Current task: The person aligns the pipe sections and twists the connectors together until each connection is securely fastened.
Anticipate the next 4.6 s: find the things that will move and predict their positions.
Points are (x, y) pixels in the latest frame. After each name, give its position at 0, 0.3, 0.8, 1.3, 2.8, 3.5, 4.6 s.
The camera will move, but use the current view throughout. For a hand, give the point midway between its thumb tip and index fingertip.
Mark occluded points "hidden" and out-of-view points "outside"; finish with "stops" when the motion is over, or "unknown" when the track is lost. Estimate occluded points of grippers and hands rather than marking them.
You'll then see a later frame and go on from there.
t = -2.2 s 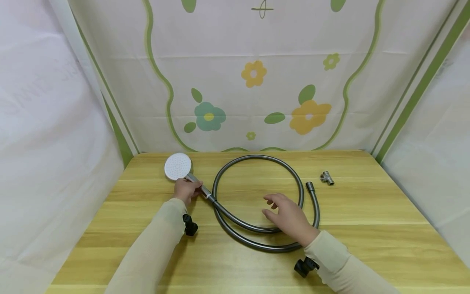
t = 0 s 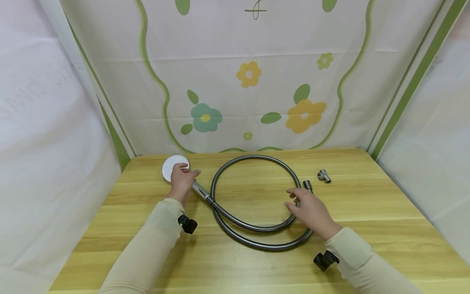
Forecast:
left hand: (192, 168) (196, 166) (206, 163) (220, 164) (242, 165) (248, 167) (250, 169)
right hand: (288, 200) (291, 198) (295, 194) (299, 194) (307, 188) stops

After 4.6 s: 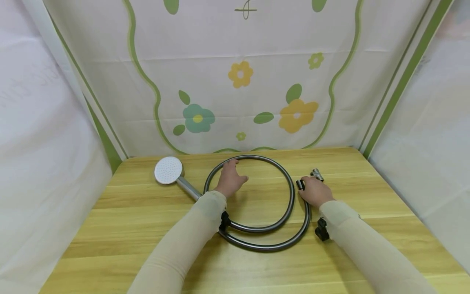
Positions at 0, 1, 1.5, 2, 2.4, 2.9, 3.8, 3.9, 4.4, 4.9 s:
dark metal shower hose with shower head attached: (257, 230) (258, 231) (258, 229) (259, 229) (259, 229) (260, 229) (262, 230) (262, 229) (264, 229) (270, 228)
left hand: (243, 169) (247, 169) (250, 169) (256, 169) (262, 168) (272, 166) (289, 168) (289, 168) (294, 169) (300, 169)
right hand: (302, 187) (305, 187) (306, 187) (308, 187) (309, 187) (311, 186) (312, 185) (312, 185) (314, 185) (318, 189)

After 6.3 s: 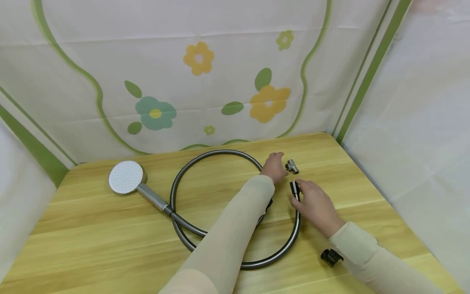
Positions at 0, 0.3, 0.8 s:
dark metal shower hose with shower head attached: (260, 220) (262, 219) (285, 252)

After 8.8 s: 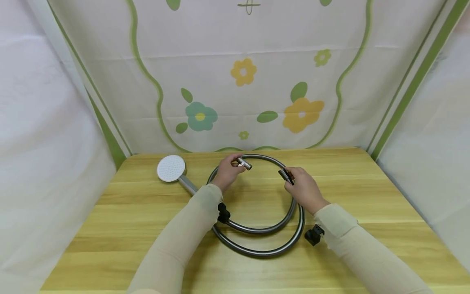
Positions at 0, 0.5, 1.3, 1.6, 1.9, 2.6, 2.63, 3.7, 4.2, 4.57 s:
small chrome T-shaped valve connector: (244, 163) (241, 163) (235, 165) (231, 165) (229, 165) (228, 165) (228, 165) (235, 164) (237, 164) hidden
left hand: (244, 161) (241, 160) (236, 162) (233, 163) (230, 163) (229, 163) (229, 163) (235, 162) (237, 161) unknown
right hand: (287, 176) (282, 176) (272, 174) (268, 174) (265, 173) (260, 172) (259, 172) (256, 172) (255, 172) unknown

